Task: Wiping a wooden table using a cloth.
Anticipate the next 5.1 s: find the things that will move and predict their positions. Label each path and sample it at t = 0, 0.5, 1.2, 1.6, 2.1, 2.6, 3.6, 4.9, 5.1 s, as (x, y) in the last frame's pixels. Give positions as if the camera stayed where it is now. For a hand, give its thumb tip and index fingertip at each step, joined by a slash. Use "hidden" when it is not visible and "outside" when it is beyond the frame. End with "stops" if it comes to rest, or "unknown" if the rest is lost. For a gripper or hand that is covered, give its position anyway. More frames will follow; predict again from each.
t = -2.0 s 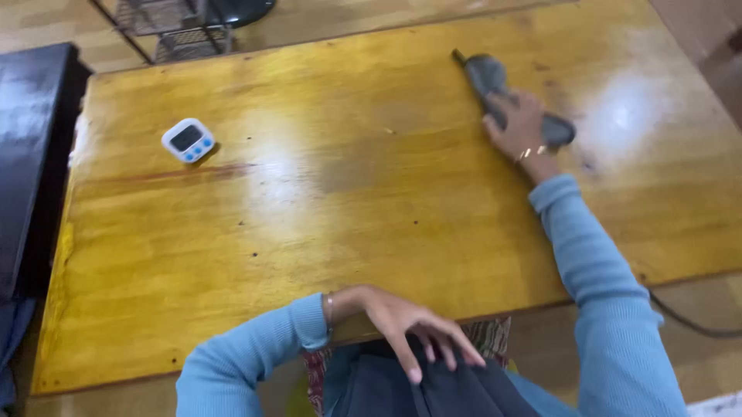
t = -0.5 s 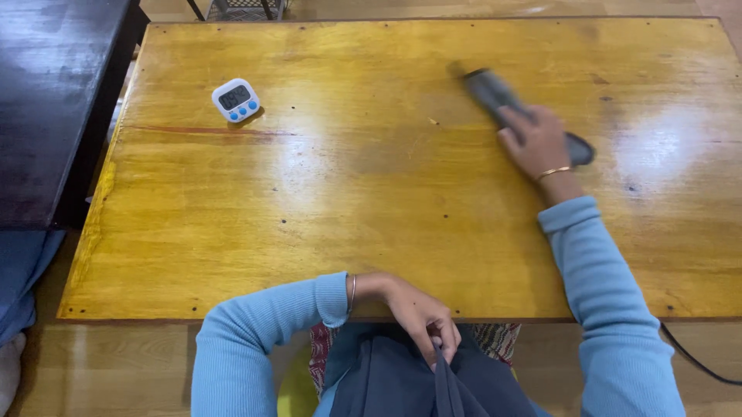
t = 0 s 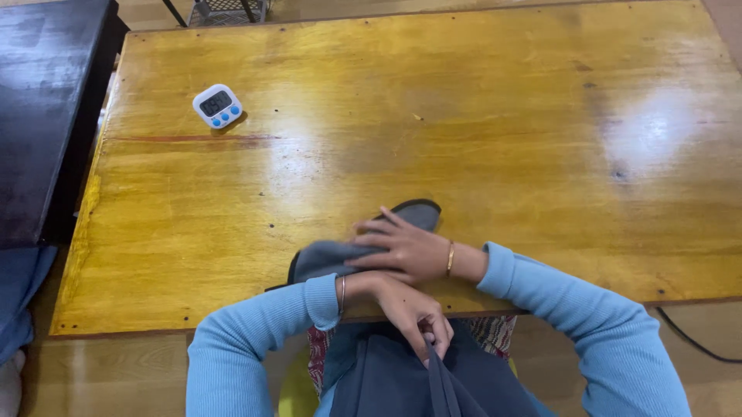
gray cloth with black trim: (362, 243) (548, 110) (580, 106) (401, 174) (570, 108) (356, 240) (374, 215) stops
right hand: (380, 276)/(351, 265) (524, 114)/(535, 95) (557, 104)/(568, 88) (390, 212)/(385, 194) (546, 105)/(559, 91) (369, 257)/(345, 239) (379, 245)/(356, 223) (378, 241)/(357, 214) (377, 241)/(357, 214)

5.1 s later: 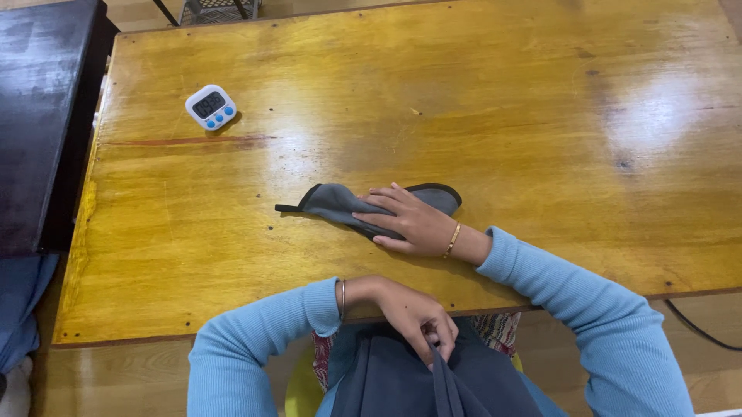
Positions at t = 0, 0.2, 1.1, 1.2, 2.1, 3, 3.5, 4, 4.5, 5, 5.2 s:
gray cloth with black trim: (377, 211) (377, 212) (376, 212) (376, 211) (463, 130) (373, 219) stops
right hand: (377, 242)/(355, 216) (376, 243)/(355, 216) (375, 243)/(353, 216) (376, 243)/(354, 217) (440, 155)/(439, 126) (376, 253)/(354, 224) stops

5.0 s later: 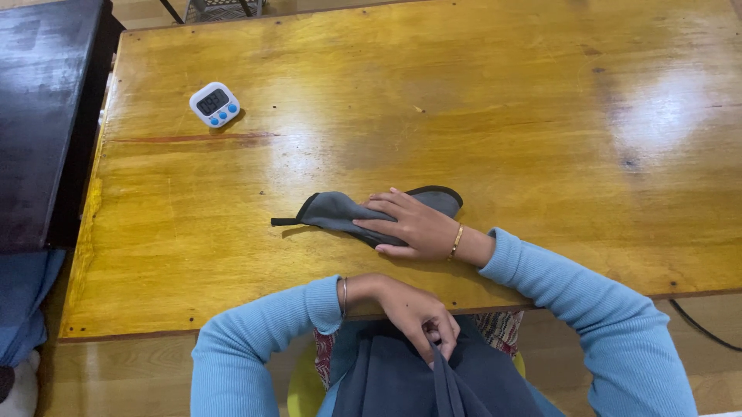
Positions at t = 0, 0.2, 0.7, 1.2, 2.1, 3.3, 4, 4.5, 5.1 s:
gray cloth with black trim: (376, 217) (376, 216) (376, 216) (382, 200) (359, 251) (422, 152) (365, 238) (527, 98) (373, 217)
right hand: (379, 250)/(357, 221) (379, 250)/(355, 221) (378, 251)/(356, 221) (383, 235)/(363, 205) (373, 282)/(345, 271) (418, 178)/(403, 152) (377, 260)/(353, 245) (500, 110)/(502, 84) (377, 245)/(356, 226)

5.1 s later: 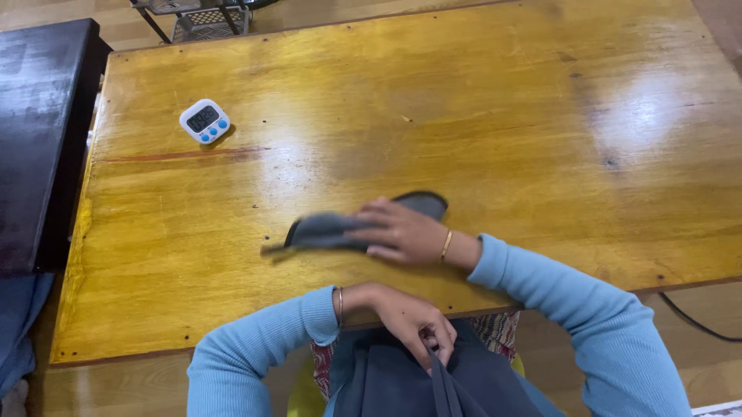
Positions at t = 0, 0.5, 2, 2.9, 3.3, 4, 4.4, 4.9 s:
gray cloth with black trim: (364, 226) (391, 184) stops
right hand: (369, 254)/(347, 235) (388, 208)/(372, 184) stops

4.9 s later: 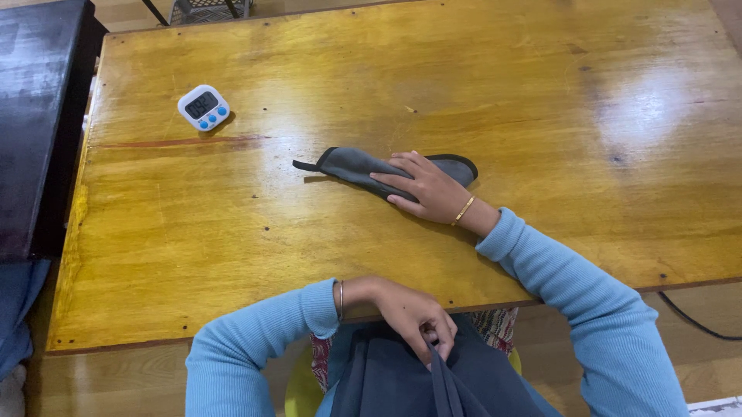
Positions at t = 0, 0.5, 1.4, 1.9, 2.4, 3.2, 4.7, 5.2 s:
gray cloth with black trim: (392, 175) (391, 174) (595, 98) (365, 229) (574, 94) (365, 215) (395, 185) (328, 131)
left hand: (427, 369)/(434, 372) (427, 369)/(435, 371) (428, 371)/(434, 373) (427, 369)/(438, 371) (417, 365)/(453, 369) (443, 262)/(462, 224) (400, 205)/(395, 163) (339, 147)/(321, 112)
right hand: (390, 201)/(373, 175) (390, 200)/(373, 174) (571, 95)/(584, 77) (374, 262)/(348, 247) (553, 96)/(563, 75) (473, 116)/(467, 91) (659, 86)/(644, 77) (650, 84)/(642, 73)

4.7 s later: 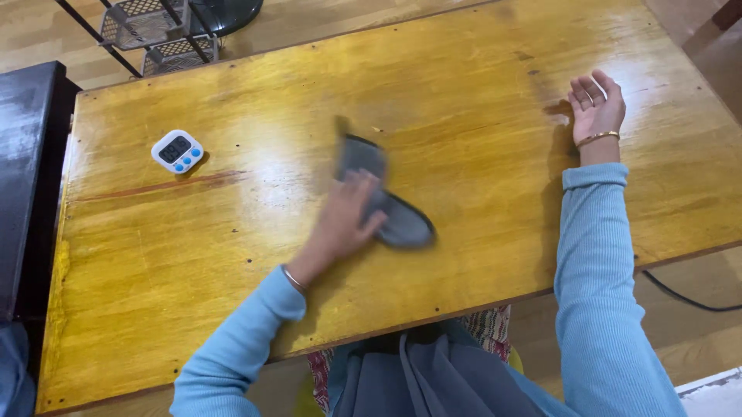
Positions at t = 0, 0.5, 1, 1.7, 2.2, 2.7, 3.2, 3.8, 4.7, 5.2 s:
gray cloth with black trim: (374, 197) (305, 153) (429, 252) (342, 177) (310, 162) (384, 210) (297, 158) (360, 188) (305, 156) (408, 235)
left hand: (382, 216)/(372, 177) (317, 167)/(296, 136) (422, 278)/(435, 233) (348, 196)/(333, 159) (310, 180)/(300, 151) (377, 229)/(382, 197) (298, 175)/(287, 150) (351, 208)/(353, 173) (310, 169)/(292, 142) (400, 255)/(410, 216)
right hand: (611, 76)/(597, 69) (603, 74)/(595, 66) (598, 72)/(591, 64) (596, 75)/(591, 66) (596, 78)/(591, 67) (593, 78)/(590, 68) (591, 79)/(589, 68) stops

